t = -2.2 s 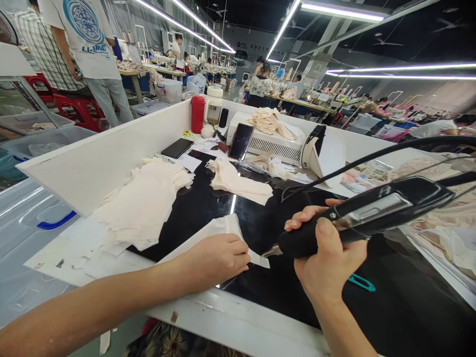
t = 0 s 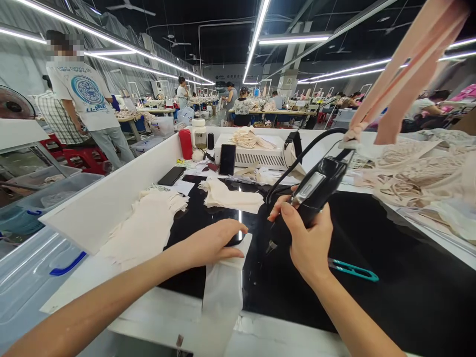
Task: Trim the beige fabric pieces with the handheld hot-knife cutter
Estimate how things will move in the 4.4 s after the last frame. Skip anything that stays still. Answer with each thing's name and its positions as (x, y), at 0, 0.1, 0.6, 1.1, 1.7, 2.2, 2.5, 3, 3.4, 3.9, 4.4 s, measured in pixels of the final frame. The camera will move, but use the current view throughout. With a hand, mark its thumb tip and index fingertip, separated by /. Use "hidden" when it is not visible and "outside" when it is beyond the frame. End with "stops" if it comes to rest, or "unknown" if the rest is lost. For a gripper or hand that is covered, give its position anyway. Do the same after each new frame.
black handheld hot-knife cutter: (311, 196) (307, 195) (289, 199) (287, 201) (287, 205) (286, 209) (298, 198) (296, 203) (308, 218) (316, 224) (314, 229)
beige fabric piece: (225, 288) (224, 287) (220, 295) (220, 296) (221, 297) (221, 302) (224, 308) (227, 263) (226, 267) (226, 270) (229, 277)
left hand: (242, 255)/(248, 238) (243, 262)/(251, 237) (239, 273)/(248, 246) (240, 273)/(249, 246) (239, 271)/(249, 247) (238, 275)/(248, 246) (229, 280)/(229, 276) (216, 261)/(233, 263) (231, 244)/(245, 244) (230, 247)/(242, 248) (231, 252)/(242, 251)
right hand: (278, 200)/(290, 201) (275, 200)/(287, 202) (260, 204)/(271, 197) (255, 205)/(268, 195) (255, 211)/(270, 196) (255, 213)/(269, 203) (259, 211)/(277, 199) (258, 208)/(279, 200) (267, 222)/(288, 211) (275, 224)/(293, 215) (279, 230)/(300, 216)

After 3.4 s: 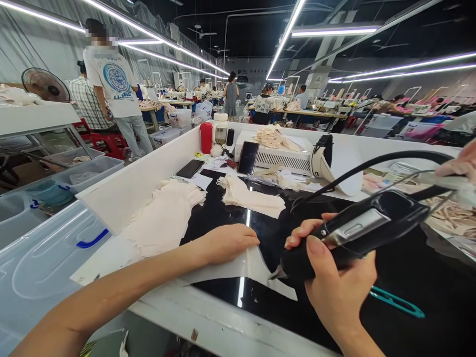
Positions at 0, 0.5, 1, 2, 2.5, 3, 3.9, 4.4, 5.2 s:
black handheld hot-knife cutter: (355, 233) (363, 241) (359, 246) (316, 193) (316, 196) (328, 204) (332, 210) (327, 209) (401, 248)
beige fabric piece: (238, 267) (237, 269) (240, 277) (240, 277) (243, 277) (241, 278) (244, 276) (245, 279) (229, 255)
left hand: (245, 244)/(259, 246) (244, 247)/(256, 250) (245, 253)/(255, 253) (239, 251)/(253, 252) (244, 253)/(254, 254) (241, 253)/(253, 257) (244, 265)/(255, 267) (245, 266)/(257, 270) (259, 279)/(266, 284)
right hand: (302, 230)/(325, 221) (309, 234)/(329, 226) (314, 241)/(339, 228) (282, 193)/(297, 191) (283, 195)/(299, 193) (291, 201)/(309, 199) (296, 207)/(312, 201) (292, 206)/(309, 203) (337, 237)/(362, 230)

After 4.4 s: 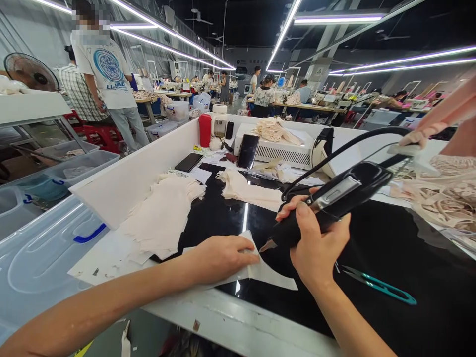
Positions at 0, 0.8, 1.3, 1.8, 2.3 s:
black handheld hot-knife cutter: (330, 202) (405, 241) (404, 233) (369, 222) (351, 213)
beige fabric piece: (244, 271) (229, 248) stops
left hand: (244, 259)/(256, 262) (258, 271)/(265, 275) (256, 274)/(263, 279) (256, 274)/(267, 276) (260, 276)/(270, 275)
right hand: (295, 199)/(311, 196) (340, 230)/(364, 223) (340, 226)/(358, 218) (319, 218)/(338, 213) (305, 209)/(323, 206)

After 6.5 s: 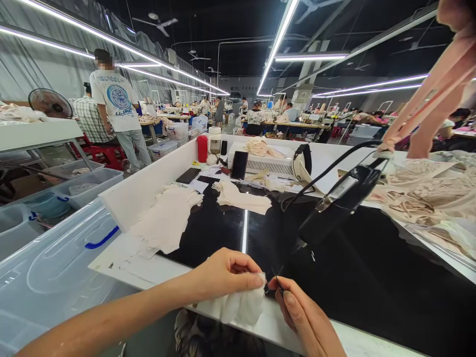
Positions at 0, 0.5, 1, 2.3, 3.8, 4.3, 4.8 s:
beige fabric piece: (242, 302) (235, 306) (231, 307) (232, 314) (226, 292) (248, 286) (237, 244)
teal thread snips: (280, 288) (270, 294) (286, 279) (354, 268) (337, 259) stops
left hand: (273, 289)/(262, 289) (259, 298)/(258, 299) (259, 303)/(256, 304) (258, 295)/(245, 296) (263, 269)/(248, 273) (248, 269)/(238, 266) (246, 217)/(229, 232)
right hand: (283, 288)/(266, 288) (275, 300)/(258, 292) (286, 280)/(272, 284) (343, 272)/(334, 256) unknown

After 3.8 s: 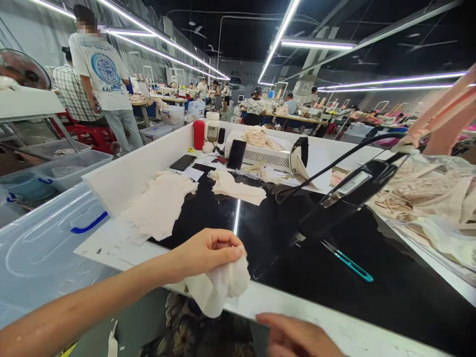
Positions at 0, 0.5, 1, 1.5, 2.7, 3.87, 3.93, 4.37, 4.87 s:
beige fabric piece: (221, 281) (244, 276) (234, 234) (239, 185) (237, 189) stops
beige fabric piece: (159, 202) (159, 202) (159, 202) (159, 202) (163, 208) (207, 236) (207, 234) (210, 252) (209, 247)
left hand: (257, 258)/(240, 261) (243, 258)/(231, 254) (242, 207)/(223, 221) (233, 167)/(229, 170) (175, 190)/(171, 184) (225, 220)/(220, 221) (224, 218)/(220, 222) (232, 241)/(220, 242) (229, 226)/(213, 236)

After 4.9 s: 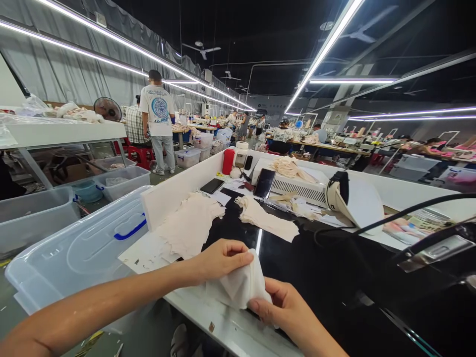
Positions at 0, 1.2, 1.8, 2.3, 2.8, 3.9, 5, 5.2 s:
black handheld hot-knife cutter: (428, 263) (428, 263) (428, 263) (428, 263) (427, 258) (410, 290) (384, 280) (383, 280)
beige fabric piece: (242, 281) (255, 261) (254, 262) (258, 278) (257, 278) (251, 267) stops
left hand: (260, 261)/(240, 268) (262, 298)/(263, 282) (261, 303)/(260, 285) (267, 318)/(259, 306) (269, 321)/(272, 307) (283, 317)/(280, 323) (283, 309)/(280, 312) (280, 308)/(279, 316)
right hand: (243, 304)/(242, 301) (293, 262)/(276, 256) (306, 275)/(278, 260) unknown

